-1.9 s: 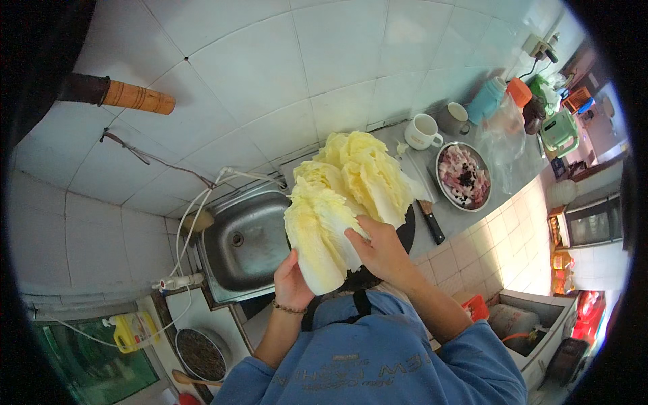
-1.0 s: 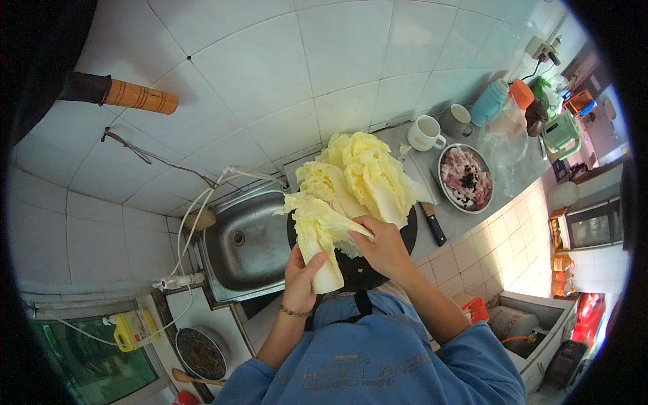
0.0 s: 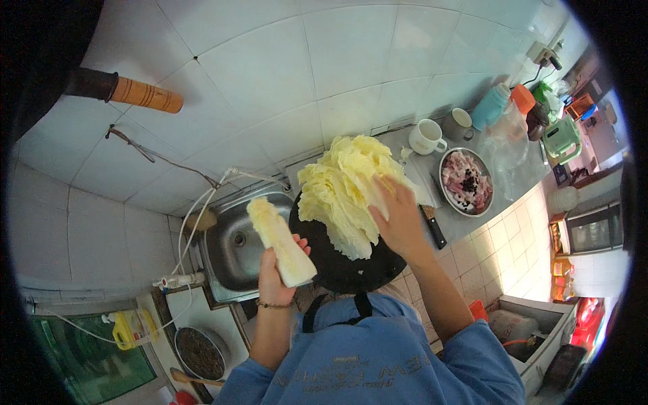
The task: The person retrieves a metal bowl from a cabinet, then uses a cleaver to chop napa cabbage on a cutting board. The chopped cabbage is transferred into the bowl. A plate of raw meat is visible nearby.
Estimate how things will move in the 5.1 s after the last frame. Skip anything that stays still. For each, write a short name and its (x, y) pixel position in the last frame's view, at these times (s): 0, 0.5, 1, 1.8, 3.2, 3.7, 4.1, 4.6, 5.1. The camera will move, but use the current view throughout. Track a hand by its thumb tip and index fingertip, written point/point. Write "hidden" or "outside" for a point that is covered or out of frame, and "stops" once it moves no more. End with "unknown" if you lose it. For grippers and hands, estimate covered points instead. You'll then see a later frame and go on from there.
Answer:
napa cabbage heart: (280, 243) (311, 241) (318, 256) (313, 253) (309, 261) (311, 266) (301, 264) (297, 249) (320, 249)
napa cabbage leaf: hidden hidden (320, 236) (341, 221) (373, 218) (376, 217) (388, 202) (395, 194) (378, 178)
napa cabbage leaf: hidden hidden hidden hidden (340, 253) (346, 251) (337, 248) (326, 230) (355, 213)
left hand: (271, 245)/(285, 229) (319, 247)/(311, 227) (318, 255)/(319, 236) (298, 257)/(313, 237) (303, 260)/(317, 241) (308, 266)/(318, 244) (294, 265)/(307, 243) (287, 248)/(300, 230) (329, 253)/(329, 232)
right hand: (370, 210)/(381, 179) (328, 265)/(327, 227) (345, 251)/(336, 226) (366, 226)/(360, 214) (397, 220)/(397, 209) (402, 212)/(402, 201) (419, 198)/(418, 193) (424, 204)/(412, 204) (375, 233)/(380, 215)

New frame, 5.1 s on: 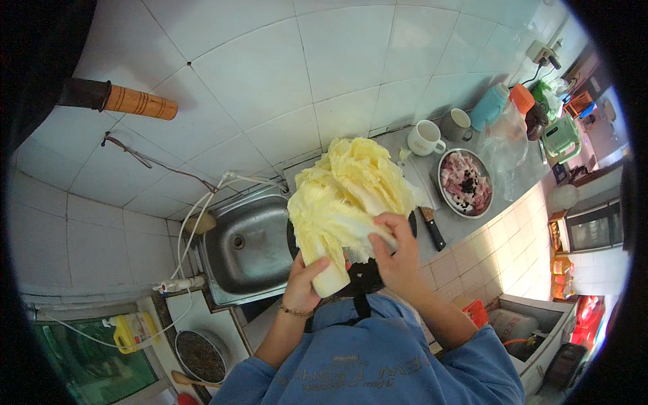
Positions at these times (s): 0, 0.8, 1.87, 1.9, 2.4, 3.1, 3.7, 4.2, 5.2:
napa cabbage heart: (319, 253) (261, 249) (330, 244) (331, 244) (323, 256) (360, 273) (309, 311) (289, 384) (366, 373)
napa cabbage leaf: (352, 221) (368, 195) (372, 195) (372, 195) (372, 195) hidden hidden hidden hidden
napa cabbage leaf: hidden hidden (343, 240) (343, 240) (354, 225) (390, 209) (364, 248) hidden hidden
small inner cabbage leaf: hidden hidden hidden hidden hidden hidden (314, 298) (289, 371) (367, 344)
left hand: (327, 257)/(328, 236) (251, 246)/(261, 236) (341, 251)/(331, 230) (344, 253)/(332, 230) (324, 263)/(322, 235) (349, 285)/(362, 257) (318, 313)/(294, 303) (296, 387)/(283, 375) (368, 376)/(369, 364)
right hand: (374, 238)/(379, 220) (380, 209)/(389, 188) (357, 261)/(352, 234) (359, 260)/(352, 234) (388, 239)/(376, 216) (416, 197)/(408, 184) (342, 332)/(329, 303) (310, 388)/(295, 371) (389, 346)/(374, 337)

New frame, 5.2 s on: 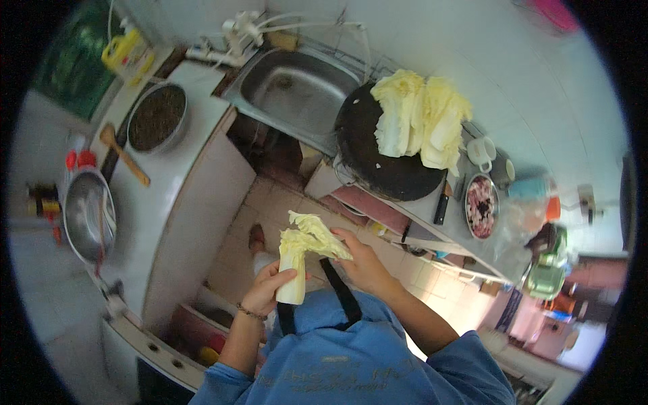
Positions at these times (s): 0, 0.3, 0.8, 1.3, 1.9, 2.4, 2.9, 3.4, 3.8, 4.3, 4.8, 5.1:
napa cabbage heart: (292, 266) (317, 306) (296, 309) (299, 282) (307, 277) (307, 277) (309, 281) (308, 282) (311, 278) (318, 250) (330, 232) (346, 210)
small inner cabbage leaf: (322, 235) (334, 270) (323, 260) (309, 278) (317, 273) (317, 273) (318, 278) (318, 278) (322, 275) (327, 250) (336, 231) (355, 210)
perforated steel bowl: hidden hidden hidden (341, 207) (372, 192) (363, 200) (358, 199) (358, 212) (351, 218) (356, 210) (352, 230) (364, 246)
dark steel basin: (351, 210) (351, 210) (351, 210) (351, 210) (351, 210) (351, 210) (351, 210) (348, 203) (343, 223) (358, 214) (339, 208) (337, 199)
left hand: (295, 268)/(301, 261) (320, 308)/(318, 301) (297, 308)/(299, 298) (301, 280)/(301, 276) (310, 274)/(311, 273) (310, 274)/(310, 272) (312, 280)/(312, 277) (312, 280)/(311, 277) (316, 275)/(316, 273) (318, 246)/(321, 245) (327, 226)/(334, 225) (344, 206)/(349, 203)
right hand: (338, 258)/(336, 233) (356, 277)/(346, 263) (328, 267)/(330, 265) (346, 221)/(346, 229) (385, 202)/(381, 201) (376, 213)/(373, 214) (376, 209)/(374, 207) (378, 225)/(377, 226) (376, 239)/(377, 239) (382, 220)/(380, 221) (385, 256)/(384, 253) (399, 273)/(400, 272)

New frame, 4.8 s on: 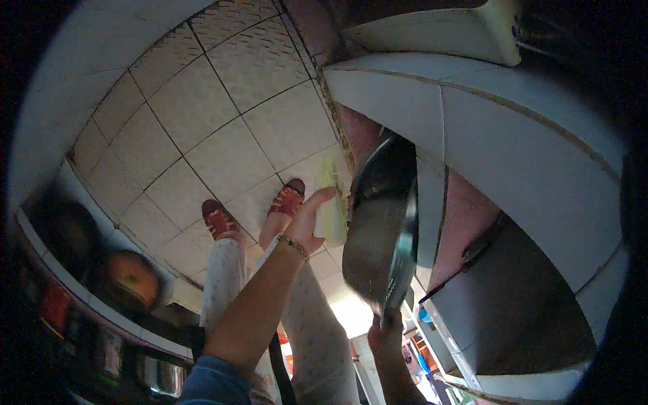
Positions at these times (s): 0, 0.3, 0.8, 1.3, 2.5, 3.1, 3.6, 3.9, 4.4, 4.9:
napa cabbage heart: (328, 200) (395, 186) (180, 200) (174, 196) (167, 367) hidden hidden hidden hidden hidden
small inner cabbage leaf: (341, 211) (413, 205) (205, 212) (196, 207) (214, 360) hidden hidden hidden hidden hidden
perforated steel bowl: (383, 248) (379, 297) (325, 230) (248, 143) (220, 192) hidden hidden hidden hidden hidden
dark steel basin: (383, 167) (392, 146) (396, 171) (396, 171) (396, 171) hidden hidden hidden hidden hidden
left hand: (333, 188)/(344, 189) (402, 179)/(409, 178) (175, 188)/(187, 181) (167, 189)/(178, 180) (160, 355)/(181, 324) unknown
right hand: (384, 308)/(384, 297) (387, 352)/(385, 345) (356, 280)/(351, 270) (322, 180)/(310, 179) (278, 242)/(283, 229) unknown

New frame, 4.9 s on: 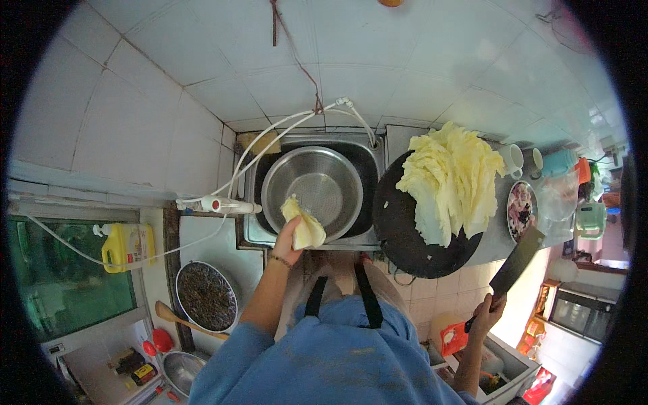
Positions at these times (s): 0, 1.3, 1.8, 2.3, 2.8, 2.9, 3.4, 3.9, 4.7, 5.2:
napa cabbage heart: (301, 223) (316, 203) (319, 178) stops
small inner cabbage leaf: (314, 229) (324, 212) (312, 203) (312, 206) (315, 221) (310, 220) (292, 212) (296, 203) (299, 205) (299, 222)
cleaver with dark handle: (513, 265) (332, 189) (312, 234) (312, 235) (314, 202) (315, 196) (333, 250) (302, 233) (299, 224) (310, 218)
left hand: (296, 216)/(303, 213) (321, 215)/(327, 218) (313, 210)/(312, 208) (309, 213)/(308, 211) (313, 220)/(317, 226) (308, 219)/(313, 224) (292, 212)/(294, 217) (292, 210)/(295, 212) (295, 213)/(295, 209) (299, 222)/(303, 225)
right hand: (489, 293)/(497, 287) (329, 228)/(343, 206) (342, 276)/(342, 248) (338, 278)/(342, 250) (334, 240)/(342, 224) (331, 228)/(336, 215) (334, 264)/(339, 246) (329, 276)/(335, 252) (324, 270)/(331, 248) (315, 236)/(320, 226)

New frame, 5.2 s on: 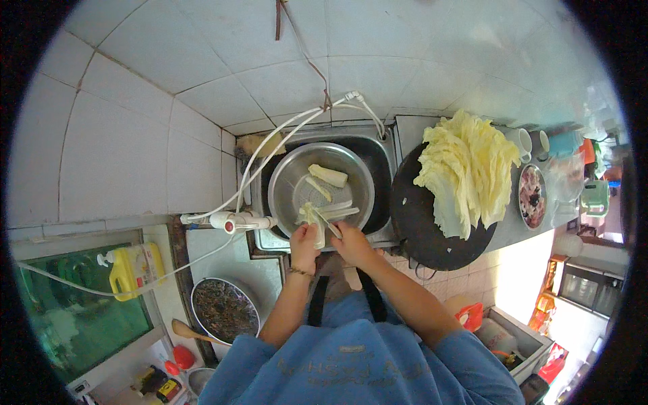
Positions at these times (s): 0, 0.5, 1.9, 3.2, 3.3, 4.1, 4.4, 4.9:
napa cabbage heart: (328, 175) (328, 175) (414, 216) stops
small inner cabbage leaf: (313, 225) (310, 201) (313, 211) stops
cleaver with dark handle: (324, 220) (371, 217) (429, 214) (423, 209) (426, 208) (418, 212) (434, 212) (432, 231)
left hand: (313, 225)/(317, 227) (318, 201)/(305, 192) (423, 228)/(402, 207) (421, 237)/(416, 223) (420, 236)/(415, 223) (417, 235)/(415, 223) stops
right hand: (330, 237)/(334, 226) (384, 261)/(387, 254) (441, 253)/(442, 244) (436, 248)/(439, 240) (440, 248)/(442, 241) (433, 249)/(435, 245) (449, 257)/(451, 254) (447, 275)/(449, 270)

